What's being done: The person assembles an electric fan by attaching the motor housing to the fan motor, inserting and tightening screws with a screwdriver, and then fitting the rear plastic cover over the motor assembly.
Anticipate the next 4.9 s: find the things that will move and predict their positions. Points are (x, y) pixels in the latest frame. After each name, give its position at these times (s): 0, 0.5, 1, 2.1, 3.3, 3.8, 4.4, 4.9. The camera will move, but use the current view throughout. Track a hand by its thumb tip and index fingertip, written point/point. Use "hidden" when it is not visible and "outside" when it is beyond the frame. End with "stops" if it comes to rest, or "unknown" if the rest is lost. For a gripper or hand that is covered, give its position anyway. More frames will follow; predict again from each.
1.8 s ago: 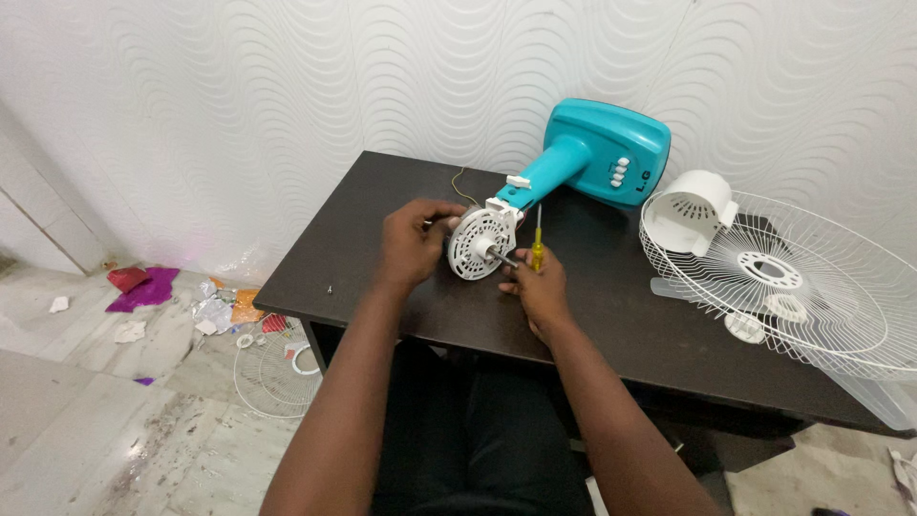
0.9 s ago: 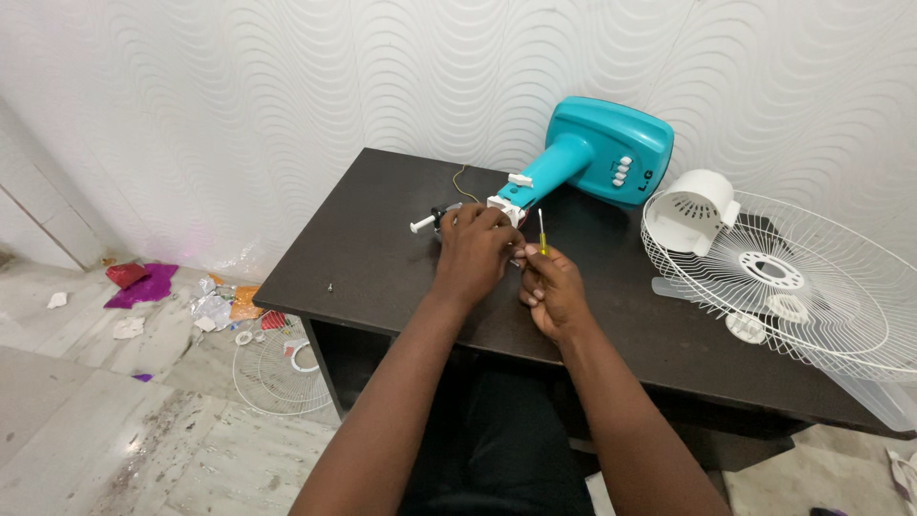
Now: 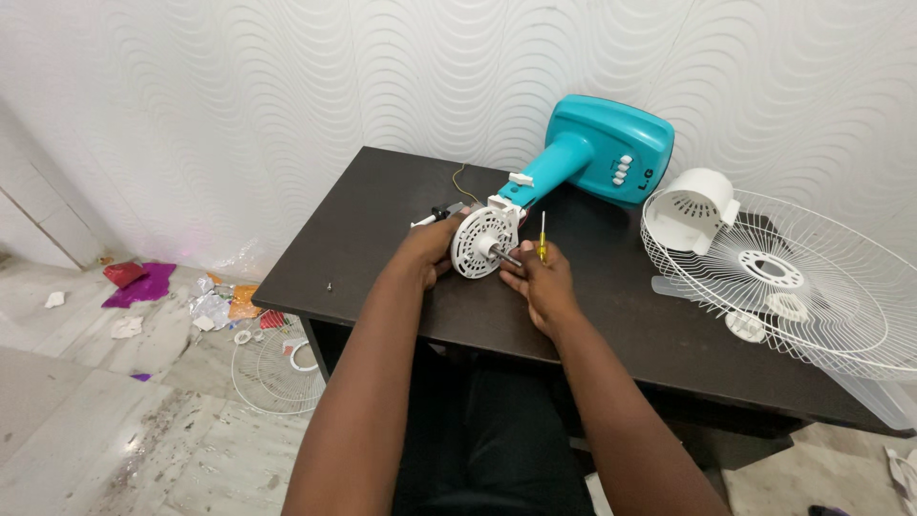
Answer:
yellow-handled screwdriver: (543, 242) (542, 241) (537, 240) (508, 229) (509, 222) (525, 260) stops
left hand: (468, 209)/(470, 225) (456, 201)/(469, 220) (451, 203)/(461, 220) (451, 205)/(457, 228) (452, 205)/(457, 233) (454, 208)/(445, 232) stops
right hand: (527, 244)/(521, 249) (523, 243)/(519, 249) (520, 242)/(527, 233) (498, 234)/(502, 226) (498, 232)/(515, 219) (525, 267)/(533, 259) (521, 268)/(523, 255) (520, 260)/(534, 242)

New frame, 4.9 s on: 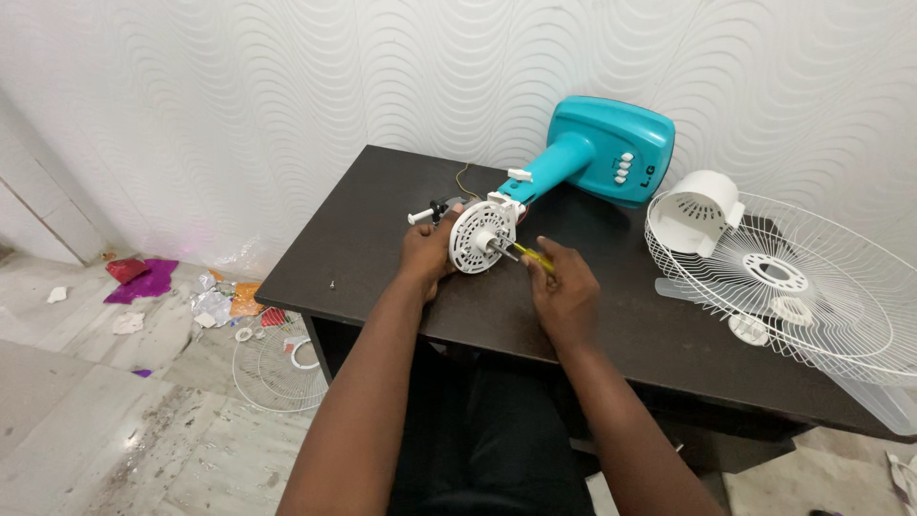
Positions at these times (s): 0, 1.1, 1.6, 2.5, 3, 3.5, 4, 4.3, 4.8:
right hand: (527, 260)/(541, 242) (535, 259)/(552, 252) (538, 256)/(556, 249) (531, 254)/(552, 269) (543, 252)/(553, 266) (539, 253)/(553, 258) (533, 254)/(552, 268) (532, 255)/(548, 259) (527, 261)/(542, 257)

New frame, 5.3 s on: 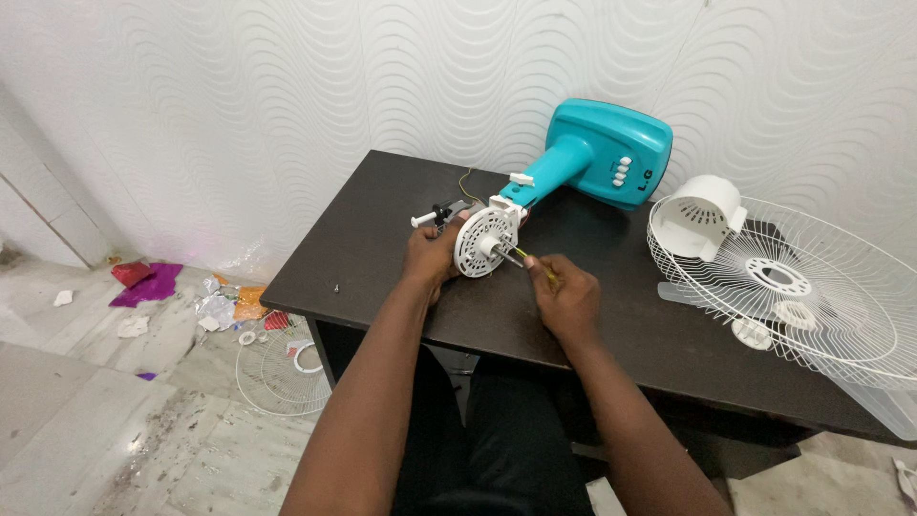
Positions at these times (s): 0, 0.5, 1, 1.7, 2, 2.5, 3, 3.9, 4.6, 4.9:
yellow-handled screwdriver: (529, 259) (523, 260) (506, 266) (502, 268) (503, 273) (501, 274) (502, 271) (522, 269) (515, 255) (515, 255)
small metal screw: (337, 288) (337, 288) (337, 288) (337, 288) (337, 288) (337, 288) hidden hidden (496, 267) hidden
left hand: (462, 213)/(447, 235) (453, 213)/(444, 232) (426, 217)/(440, 221) (422, 210)/(428, 230) (422, 210)/(433, 235) (417, 231)/(422, 235) (348, 273)/(310, 268) (487, 278)/(483, 273) (483, 260)/(479, 261) (464, 239)/(426, 232)
right hand: (528, 261)/(536, 266) (524, 258)/(535, 277) (506, 273)/(522, 277) (503, 276)/(519, 279) (501, 281)/(518, 284) (501, 281)/(518, 282) (502, 279)/(520, 287) (521, 278)/(536, 265) (501, 281)/(503, 271) (502, 275)/(502, 267)

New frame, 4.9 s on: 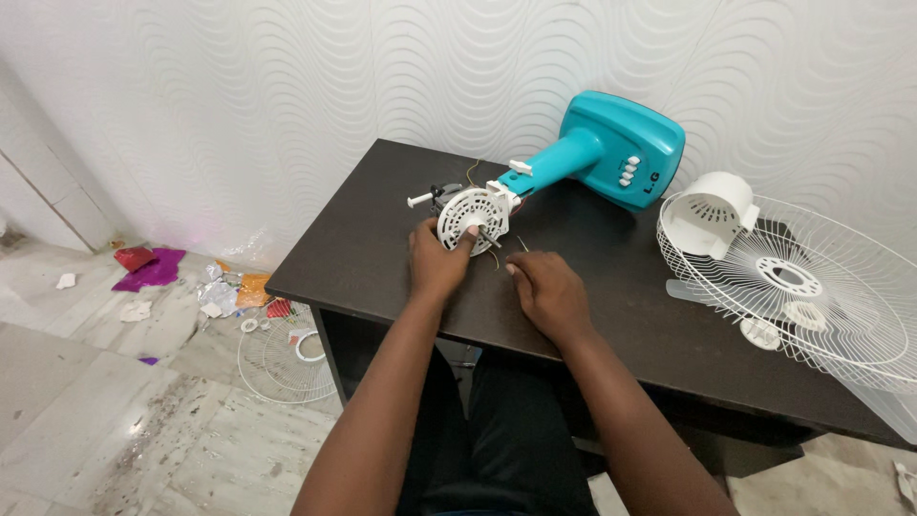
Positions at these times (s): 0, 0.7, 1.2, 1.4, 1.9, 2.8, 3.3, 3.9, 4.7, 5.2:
yellow-handled screwdriver: (524, 248) (524, 248) hidden hidden hidden hidden (532, 266) (520, 264) stops
left hand: (472, 232)/(434, 224) (467, 217)/(445, 230) (477, 222)/(447, 232) (478, 221)/(447, 233) (479, 223)/(448, 236) (474, 220)/(444, 230) stops
right hand: (510, 268)/(510, 260) (516, 261)/(514, 252) (500, 248)/(505, 241) (501, 251)/(505, 245) (496, 251)/(502, 247) (496, 257)/(504, 241) (537, 279)/(545, 265) (526, 274)/(530, 259) (520, 278)/(521, 264) (514, 275)/(530, 269)

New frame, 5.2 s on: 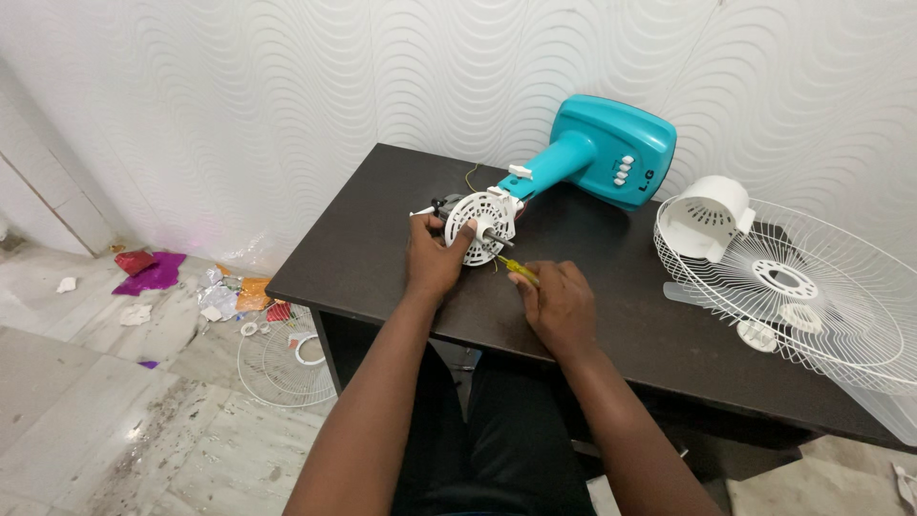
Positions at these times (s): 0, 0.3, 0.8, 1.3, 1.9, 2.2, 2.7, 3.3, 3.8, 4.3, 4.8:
right hand: (513, 277)/(529, 271) (516, 276)/(533, 264) (513, 278)/(530, 268) (513, 277)/(528, 266) (513, 283)/(538, 289) (514, 276)/(527, 266) stops

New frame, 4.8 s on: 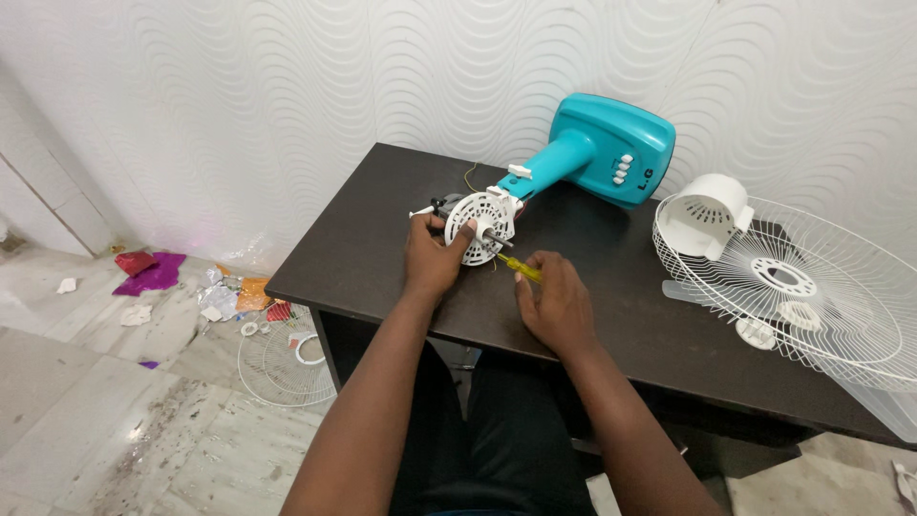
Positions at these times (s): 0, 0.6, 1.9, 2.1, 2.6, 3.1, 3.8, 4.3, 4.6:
right hand: (515, 272)/(532, 262) (514, 273)/(529, 268) (518, 274)/(526, 264) (516, 272)/(524, 266) (519, 270)/(531, 274) (517, 275)/(528, 266) (516, 274)/(527, 271) (516, 272)/(532, 279) (518, 272)/(533, 286)

